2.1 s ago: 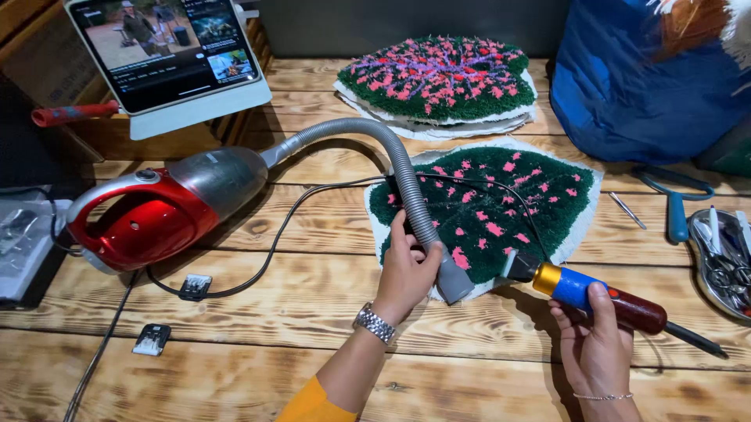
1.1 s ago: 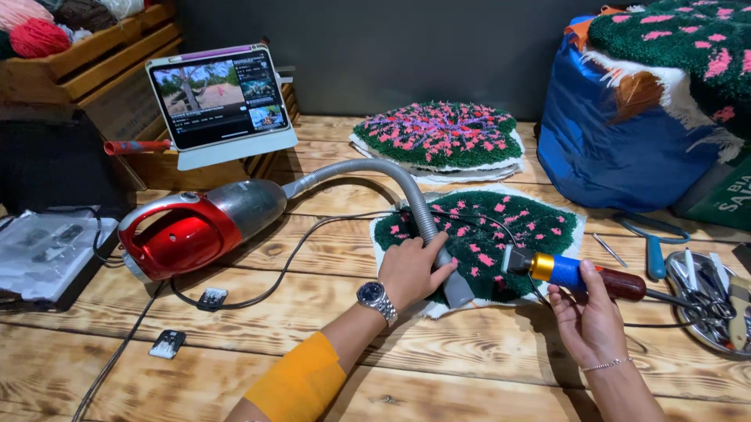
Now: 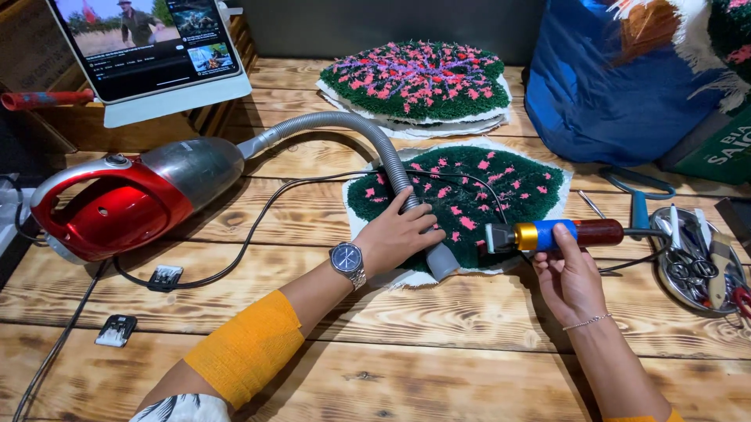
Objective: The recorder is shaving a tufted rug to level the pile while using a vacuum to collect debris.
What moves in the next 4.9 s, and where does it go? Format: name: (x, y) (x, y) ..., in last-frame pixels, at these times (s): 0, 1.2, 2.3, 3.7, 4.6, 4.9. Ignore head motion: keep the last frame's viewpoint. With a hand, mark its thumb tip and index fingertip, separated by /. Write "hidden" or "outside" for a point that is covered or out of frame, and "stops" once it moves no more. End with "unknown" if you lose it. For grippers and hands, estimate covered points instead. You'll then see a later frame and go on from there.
electric clipper with blue tape: (555, 234) (587, 233) (591, 233) (574, 226) (569, 225) (558, 225)
grey vacuum hose with nozzle: (375, 134) (361, 144) (368, 138) stops
left hand: (417, 239)/(440, 233) (432, 232)/(449, 217) (438, 231)/(455, 212) (439, 229)/(453, 208) stops
right hand: (560, 227)/(551, 232) (587, 224)/(579, 230) (587, 223)/(585, 229) (570, 217)/(568, 223) (562, 216)/(565, 222) (553, 217)/(555, 222)

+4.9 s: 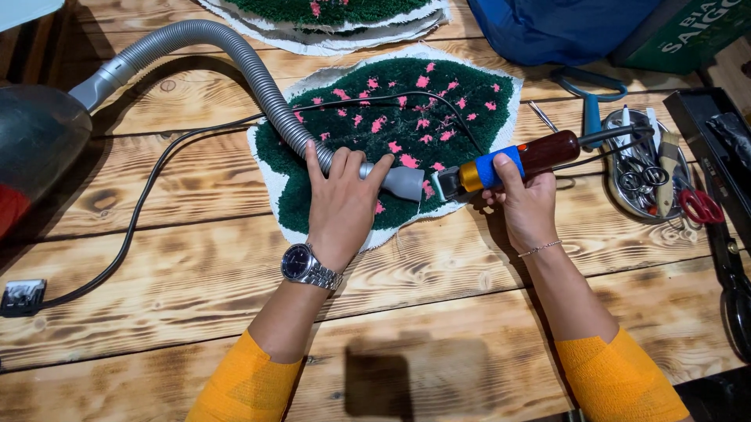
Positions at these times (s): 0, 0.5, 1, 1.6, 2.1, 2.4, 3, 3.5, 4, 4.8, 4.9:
electric clipper with blue tape: (507, 164) (516, 162) (500, 161) (499, 150) (499, 144) (500, 146) (499, 140) (498, 140) (507, 142) (520, 142) (510, 144)
grey vacuum hose with nozzle: (253, 70) (247, 67) (243, 68) (234, 70) (229, 68) (226, 69) (227, 70) (228, 68) (222, 71) (231, 67) (230, 67)
left hand: (370, 188)/(389, 153) (358, 180)/(374, 153) (359, 186)/(374, 158) (351, 188)/(356, 168) (345, 188)/(348, 166) (350, 186)/(354, 163) (360, 186)/(367, 162) (370, 186)/(377, 159) (382, 176)/(380, 140) (363, 183)/(368, 154) (359, 183)/(364, 154)
right hand: (502, 156)/(502, 160) (510, 152)/(513, 156) (496, 152)/(501, 156) (490, 139)/(500, 140) (487, 131)/(500, 134) (490, 131)/(501, 135) (488, 126)/(499, 130) (489, 125)/(500, 133) (533, 123)/(500, 137) (511, 125)/(525, 126) (497, 129)/(515, 132)

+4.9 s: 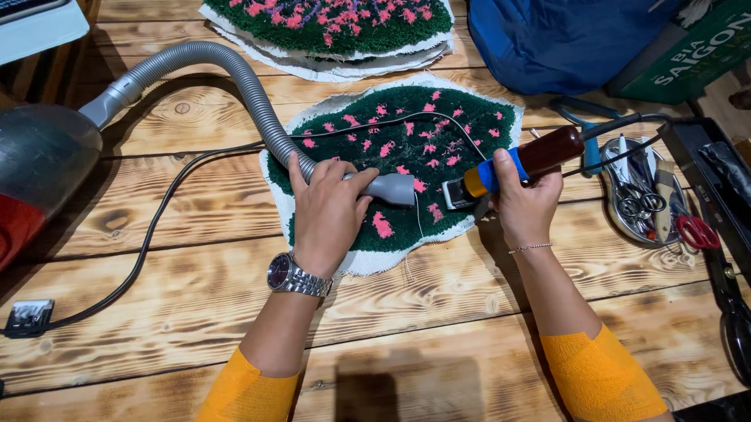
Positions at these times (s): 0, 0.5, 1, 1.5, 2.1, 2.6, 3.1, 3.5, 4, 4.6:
electric clipper with blue tape: (513, 166) (504, 167) (512, 163) (508, 161) (510, 159) (512, 159) (539, 169) (559, 187) (549, 184) (539, 184)
grey vacuum hose with nozzle: (252, 88) (247, 85) (246, 87) (245, 87) (245, 86) (244, 87) (273, 110) (273, 98) stops
left hand: (368, 200)/(375, 173) (361, 199)/(370, 172) (362, 200)/(369, 172) (362, 200)/(369, 171) (361, 200)/(367, 171) (361, 199)/(368, 172) (379, 254)/(397, 233) (392, 214)/(402, 186) (388, 229)/(402, 204) (384, 222)/(396, 196)
right hand: (501, 152)/(516, 155) (494, 153)/(509, 157) (503, 147)/(513, 153) (499, 146)/(510, 150) (503, 142)/(514, 150) (506, 143)/(512, 151) (546, 156)/(544, 160) (557, 175)/(560, 176) (547, 174)/(554, 173) (535, 178)/(546, 174)

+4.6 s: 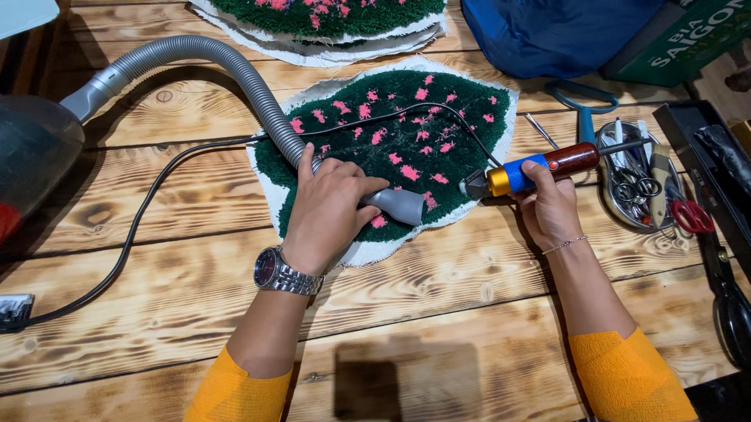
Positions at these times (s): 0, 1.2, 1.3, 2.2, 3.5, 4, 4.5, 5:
electric clipper with blue tape: (532, 171) (535, 166) (529, 167) (532, 170) (516, 182) (517, 182) (501, 190) (512, 189)
right hand: (528, 165)/(539, 161) (537, 152)/(537, 157) (530, 153)/(531, 158) (534, 158)/(534, 164) (512, 172)/(516, 175) (515, 170)/(518, 174) (497, 182)/(502, 182) (506, 179)/(513, 178)

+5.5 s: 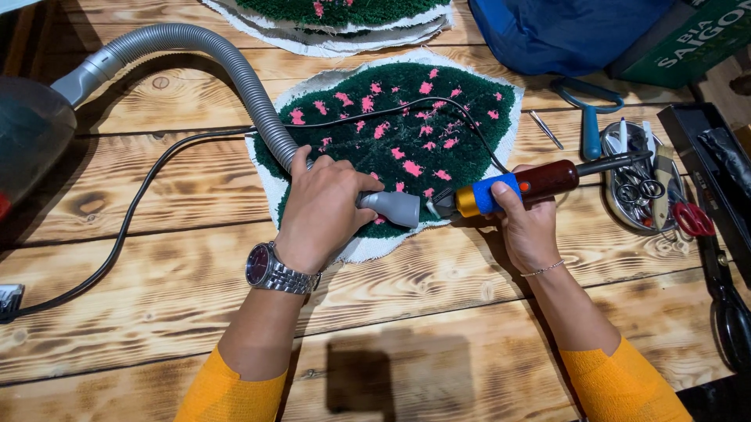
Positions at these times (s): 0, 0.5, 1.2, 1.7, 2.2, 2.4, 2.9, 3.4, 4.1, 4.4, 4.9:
electric clipper with blue tape: (503, 191) (522, 191) (520, 192) (516, 195) (508, 198) (524, 189) (512, 193) (510, 192) (497, 200) stops
right hand: (499, 187)/(511, 178) (518, 187)/(532, 172) (518, 191)/(534, 171) (507, 195)/(529, 176) (502, 198)/(521, 179) (528, 182)/(537, 171) (521, 182)/(522, 175) (521, 181)/(518, 184) (500, 190)/(500, 193) stops

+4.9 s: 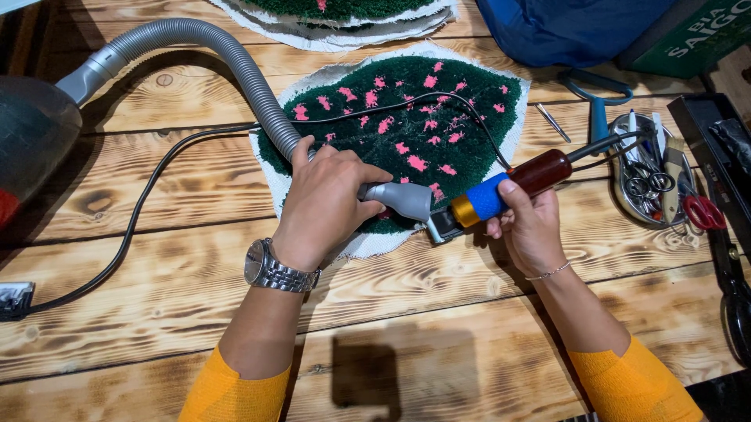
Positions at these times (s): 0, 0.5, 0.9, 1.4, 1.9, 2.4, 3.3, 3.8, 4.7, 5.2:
electric clipper with blue tape: (500, 192) (547, 179) (559, 173) (576, 165) (577, 156) (562, 157) (545, 152) (545, 152) (542, 152) (524, 159)
grey vacuum hose with nozzle: (246, 69) (260, 81) (253, 85) (280, 92) (281, 92) (280, 83) (259, 61) stops
left hand: (381, 211)/(388, 183) (396, 229)/(408, 211) (406, 208)/(415, 183) (431, 194)/(438, 177) (442, 186)/(445, 162) (418, 195)/(423, 169) (397, 184)/(395, 152) stops
right hand: (506, 181)/(506, 184) (572, 165)/(556, 172) (585, 157)/(567, 171) (603, 148)/(582, 161) (594, 149)/(583, 150) (570, 147)/(569, 147) (554, 139)/(545, 148) (552, 139)/(549, 146) (546, 139)/(544, 146) (527, 147)/(527, 154)

